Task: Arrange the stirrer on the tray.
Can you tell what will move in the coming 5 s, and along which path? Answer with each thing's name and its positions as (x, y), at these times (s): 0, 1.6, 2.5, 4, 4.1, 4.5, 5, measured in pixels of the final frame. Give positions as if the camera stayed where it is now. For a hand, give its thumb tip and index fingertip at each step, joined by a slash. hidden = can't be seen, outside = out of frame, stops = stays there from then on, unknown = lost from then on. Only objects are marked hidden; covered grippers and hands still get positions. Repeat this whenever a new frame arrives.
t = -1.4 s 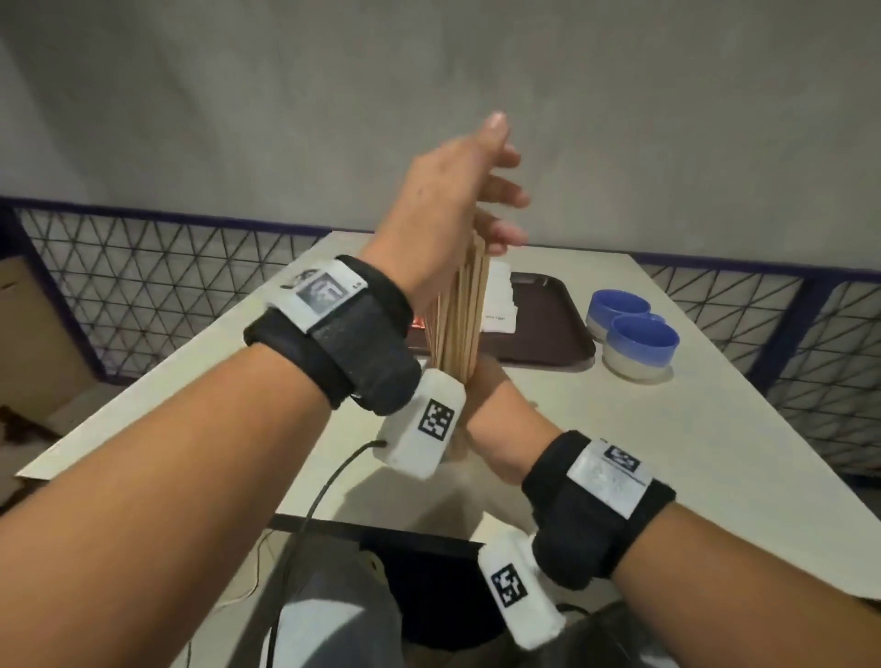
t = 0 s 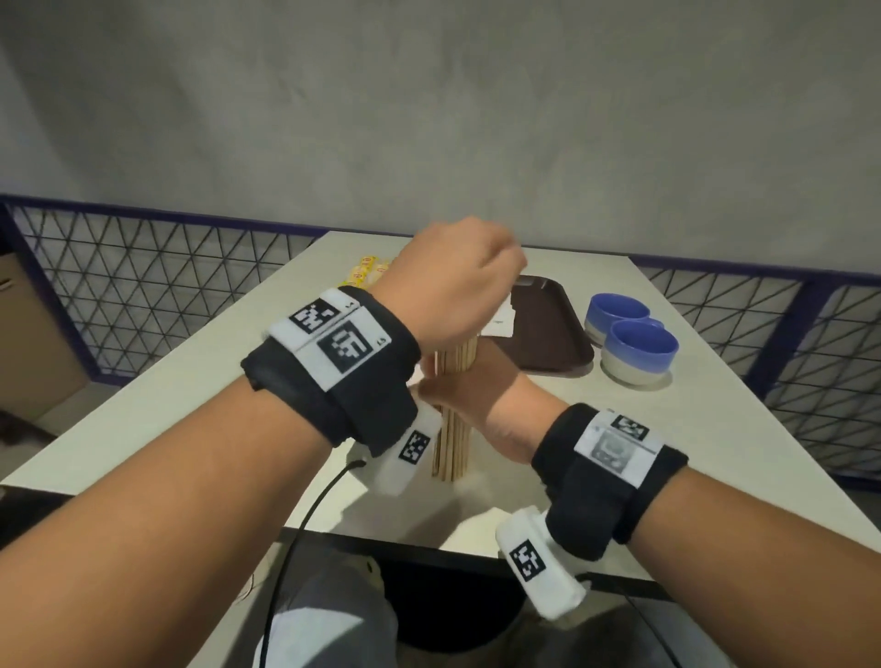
bundle of wooden stirrers: (453, 393) (470, 374) (443, 341) (526, 281) (525, 282) (525, 291) (526, 301)
left hand: (507, 251)/(517, 271) (547, 347)/(512, 375) (502, 328)/(479, 358) (408, 246)/(429, 264) (405, 248)/(425, 265) (409, 265)/(420, 267) (410, 267)/(418, 267)

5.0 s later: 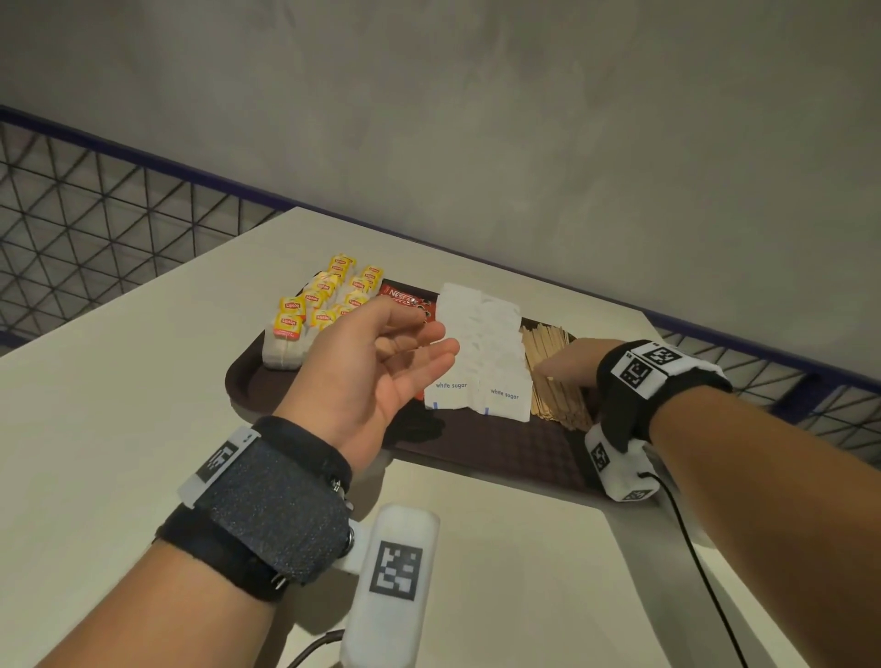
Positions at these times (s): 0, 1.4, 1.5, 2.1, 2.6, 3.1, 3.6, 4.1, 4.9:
bundle of wooden stirrers: (555, 375) (586, 387) (586, 387) (477, 282) (464, 273) stops
brown tray with sachets: (434, 388) (463, 380) (464, 376) (391, 276) (391, 266) stops
left hand: (413, 315)/(428, 319) (280, 413)/(296, 408) (281, 401)/(291, 396) (251, 270)/(255, 274) (256, 260)/(265, 268) (260, 258)/(263, 260) (321, 237)/(321, 243) (868, 554)/(795, 450) (715, 498)/(693, 504)
right hand: (542, 375)/(557, 376) (588, 497)/(582, 494) (585, 492)/(579, 488) (472, 353)/(468, 334) (474, 320)/(454, 322) (470, 314)/(463, 324) (566, 315)/(567, 305) (848, 431)/(818, 406) (750, 446)/(696, 427)

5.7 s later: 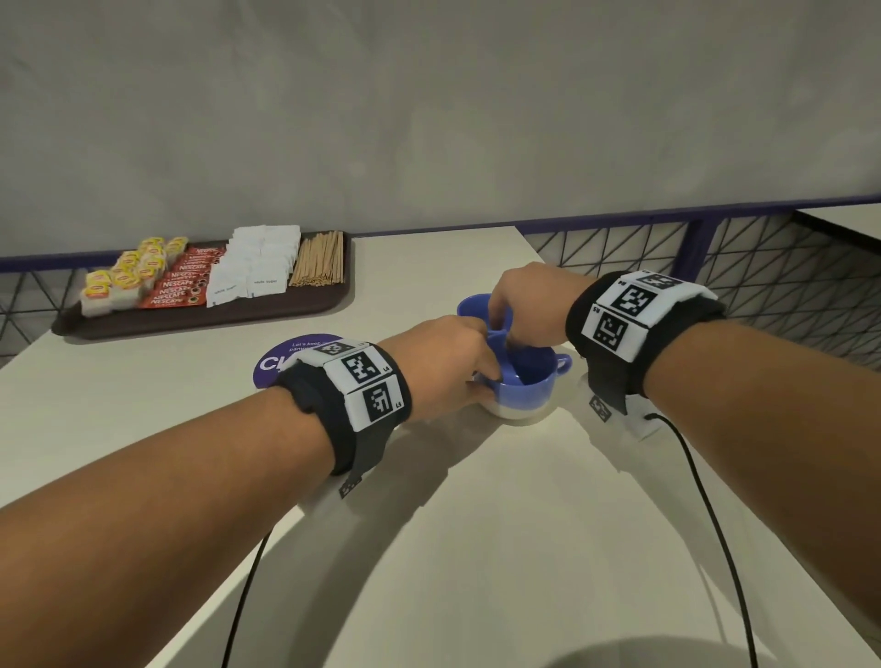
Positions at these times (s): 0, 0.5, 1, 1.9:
blue and white cup: (524, 383) (502, 364) (414, 289) (388, 267)
blue and white cup: (482, 314) (461, 297) (379, 244) (363, 230)
left hand: (492, 388)/(495, 393) (467, 359)/(467, 366) (365, 276)/(381, 262) (342, 265)/(352, 247)
right hand: (505, 339)/(493, 328) (484, 315)/(478, 327) (393, 253)/(394, 261) (377, 234)/(369, 234)

